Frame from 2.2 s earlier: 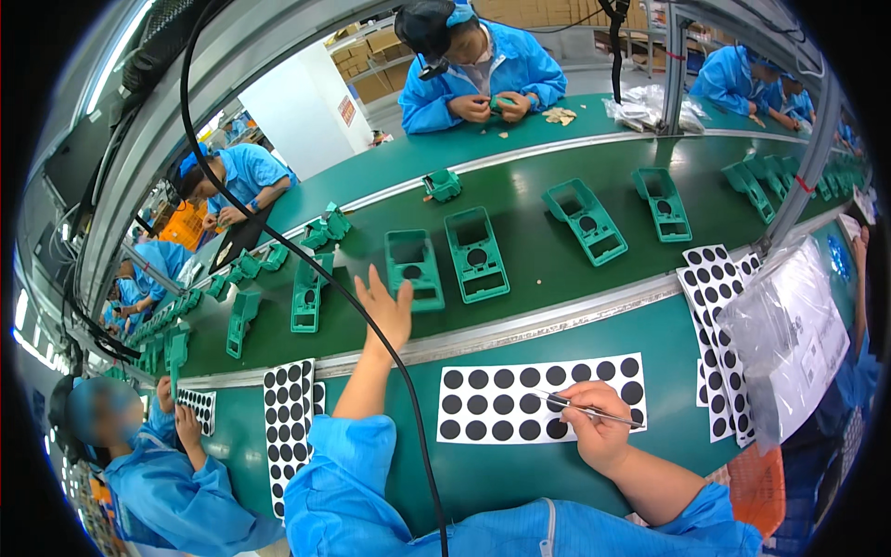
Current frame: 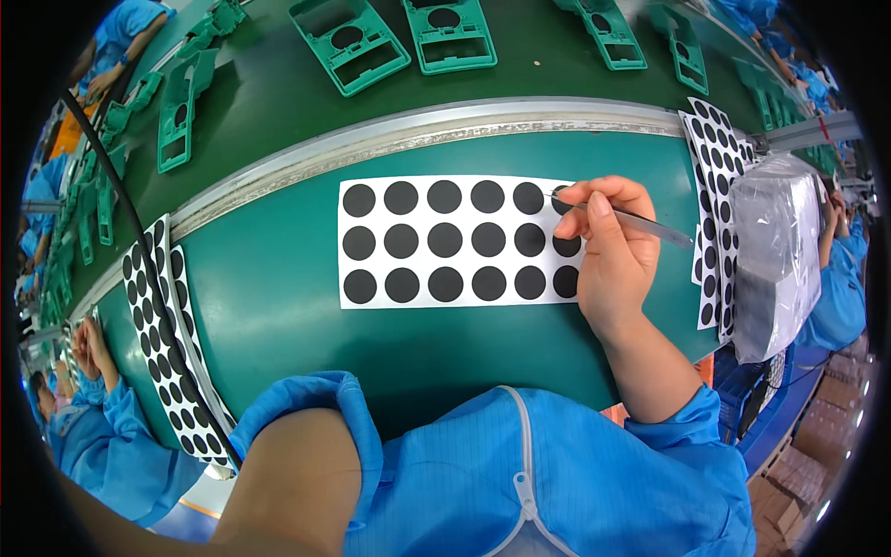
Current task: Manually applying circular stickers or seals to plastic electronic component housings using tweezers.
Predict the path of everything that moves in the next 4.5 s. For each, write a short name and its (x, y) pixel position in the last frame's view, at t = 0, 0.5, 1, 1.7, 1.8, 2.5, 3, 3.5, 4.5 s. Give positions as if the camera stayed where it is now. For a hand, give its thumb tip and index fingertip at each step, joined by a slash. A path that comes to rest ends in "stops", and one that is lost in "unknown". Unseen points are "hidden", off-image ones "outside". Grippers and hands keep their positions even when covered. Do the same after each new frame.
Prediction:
metal tweezers: (622, 217) (613, 214) (617, 213) (694, 178) (699, 180) (674, 214) (668, 212) (672, 211) (703, 208)
black circular sticker: (636, 235) (636, 235) (636, 235) (636, 235) (636, 235) (636, 235) (636, 235) (633, 232) (670, 205)
right hand: (597, 199)/(588, 187) (595, 201)/(586, 188) (597, 195)/(590, 182) (723, 173)/(685, 146) (700, 160)/(676, 149) (653, 211)/(654, 206) (647, 209)/(650, 213) (649, 209)/(650, 209) (706, 201)/(704, 203)

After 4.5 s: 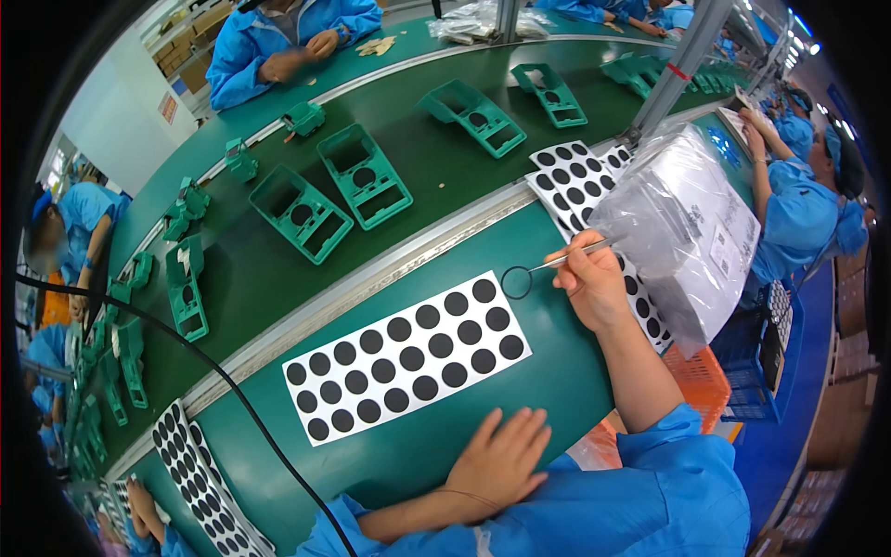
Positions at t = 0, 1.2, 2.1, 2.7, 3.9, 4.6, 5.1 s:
metal tweezers: (574, 255) (415, 269) (413, 275) (382, 292) (426, 369) (419, 374) (415, 377)
green plastic housing: (131, 362) (131, 362) (140, 344) (130, 334) (323, 409) stops
black circular sticker: (517, 283) (347, 328) (349, 312) (324, 339) (334, 418) (328, 417) (325, 418)
left hand: (538, 465)/(535, 414) (494, 401)/(495, 392) (165, 358)/(136, 371) (160, 352)/(148, 368) (344, 445)/(305, 403) (363, 445)/(328, 405) (362, 445)/(330, 408)
right hand: (573, 248)/(574, 250) (407, 265)/(411, 262) (411, 264)/(414, 262) (383, 280)/(385, 278) (416, 373)/(416, 367) (400, 383)/(403, 375) (397, 384)/(399, 378)

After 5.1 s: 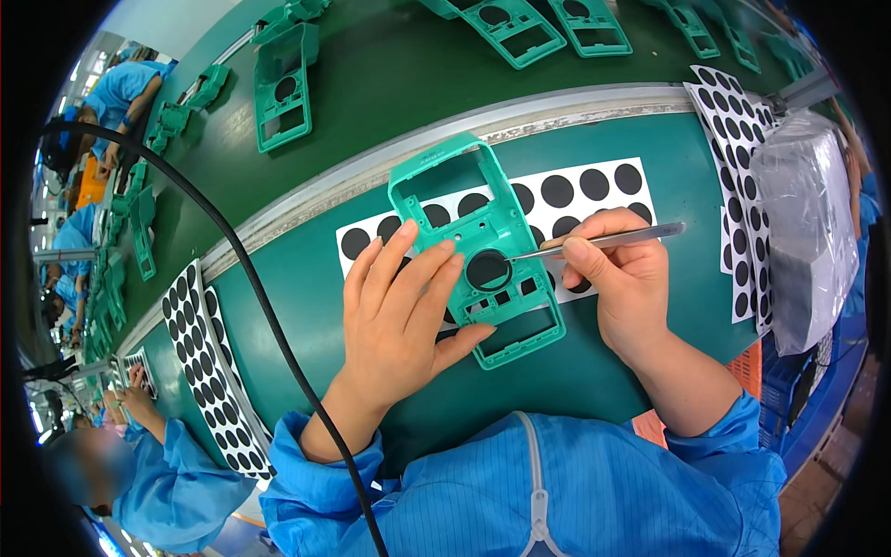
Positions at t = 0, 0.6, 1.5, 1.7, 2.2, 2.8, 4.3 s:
metal tweezers: (599, 242) (598, 242) (600, 256) (601, 257) (600, 260) (598, 264) (593, 316)
left hand: (480, 322)/(455, 262) (475, 325)/(458, 263) (475, 321)/(473, 269) (473, 321)/(475, 265) (476, 321)/(479, 261) (475, 319)/(487, 262) (479, 315)/(494, 262)
right hand: (573, 245)/(573, 240) (568, 244)/(569, 239) (557, 263)/(565, 248) (557, 264)/(565, 250) (553, 266)/(560, 250) (550, 268)/(558, 252) (548, 292)/(558, 291)

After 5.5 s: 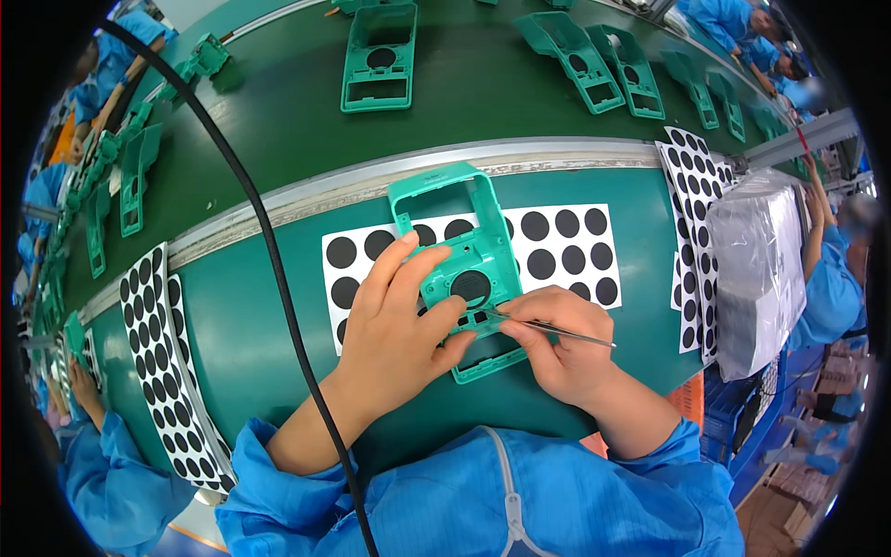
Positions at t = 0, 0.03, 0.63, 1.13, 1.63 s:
metal tweezers: (551, 329) (553, 328) (530, 339) (540, 331) (587, 298)
green plastic housing: (462, 272) (462, 272) (457, 271) (451, 271) (317, 115)
black circular sticker: (471, 288) (471, 288) (471, 288) (463, 287) (319, 122)
left hand: (456, 337)/(457, 310) (454, 337)/(456, 309) (446, 327)/(429, 253) (426, 312)/(385, 255) (290, 119)/(284, 96)
right hand: (509, 323)/(518, 316) (507, 324)/(516, 316) (490, 334)/(498, 321) (499, 329)/(511, 316) (582, 294)/(592, 283)

